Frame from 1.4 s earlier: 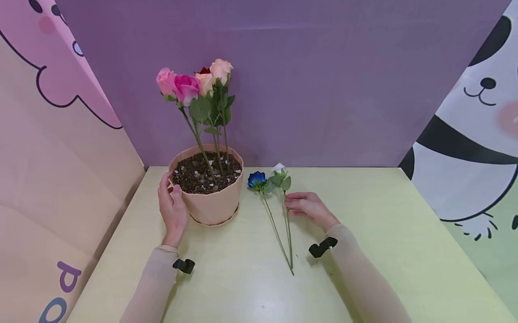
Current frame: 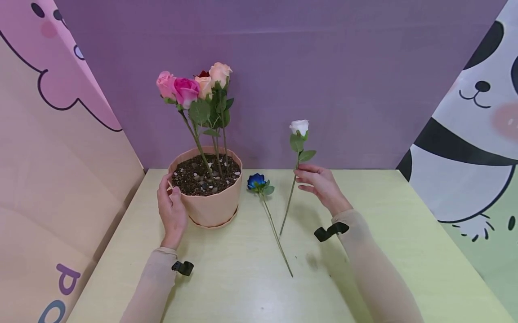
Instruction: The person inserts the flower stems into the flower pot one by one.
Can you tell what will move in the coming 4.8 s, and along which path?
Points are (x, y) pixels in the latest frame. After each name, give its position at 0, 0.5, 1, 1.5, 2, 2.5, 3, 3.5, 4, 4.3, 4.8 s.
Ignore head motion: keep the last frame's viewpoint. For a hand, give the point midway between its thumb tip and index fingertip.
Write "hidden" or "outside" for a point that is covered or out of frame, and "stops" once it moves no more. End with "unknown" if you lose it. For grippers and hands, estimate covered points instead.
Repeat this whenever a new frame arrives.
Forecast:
white rose with stem: (296, 170) (297, 162) (298, 153) (301, 145) (299, 128) (291, 111) (261, 115) (238, 123) (230, 111) (217, 121) (212, 129)
right hand: (303, 169) (304, 162) (306, 154) (308, 146) (304, 132) (294, 117) (266, 124) (247, 134) (240, 131) (232, 139) (229, 152)

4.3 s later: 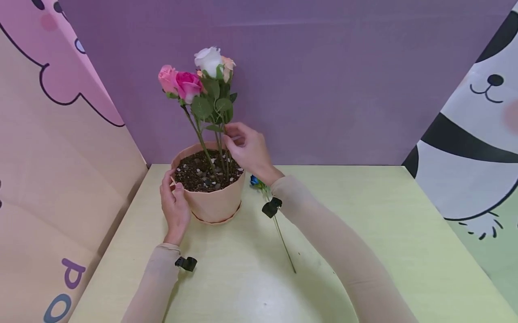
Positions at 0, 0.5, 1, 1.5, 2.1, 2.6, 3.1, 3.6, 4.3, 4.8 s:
white rose with stem: (220, 117) (215, 125) stops
right hand: (235, 135) (232, 148) (235, 152) (232, 153) (233, 152) (241, 154) (254, 159) (270, 165) (284, 187) (285, 202)

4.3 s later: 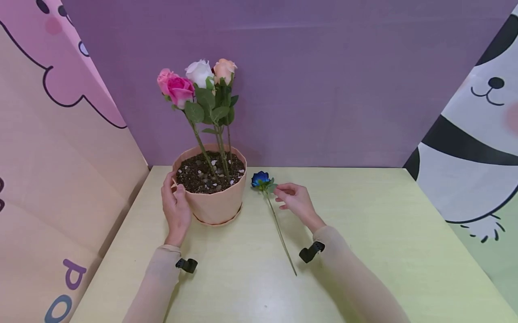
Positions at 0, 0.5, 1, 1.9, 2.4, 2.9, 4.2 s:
blue rose with stem: (274, 212) (274, 212) (274, 212) (273, 209) (273, 207) (276, 201) (296, 168)
right hand: (285, 189) (286, 204) (283, 209) (281, 206) (282, 202) (285, 198) (302, 171)

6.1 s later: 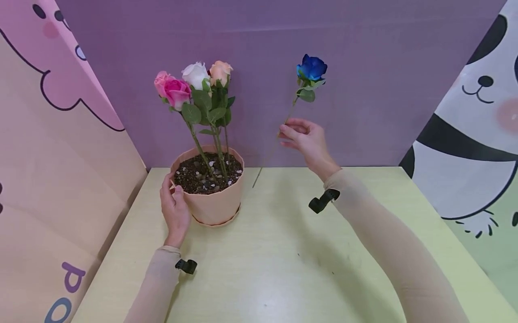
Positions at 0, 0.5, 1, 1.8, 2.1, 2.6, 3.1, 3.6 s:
blue rose with stem: (290, 115) (281, 106) (269, 101) (261, 85) (246, 103) (234, 116) (231, 120) (232, 123)
right hand: (292, 127) (283, 123) (273, 120) (263, 111) (253, 119) (245, 134) (241, 147) (242, 150)

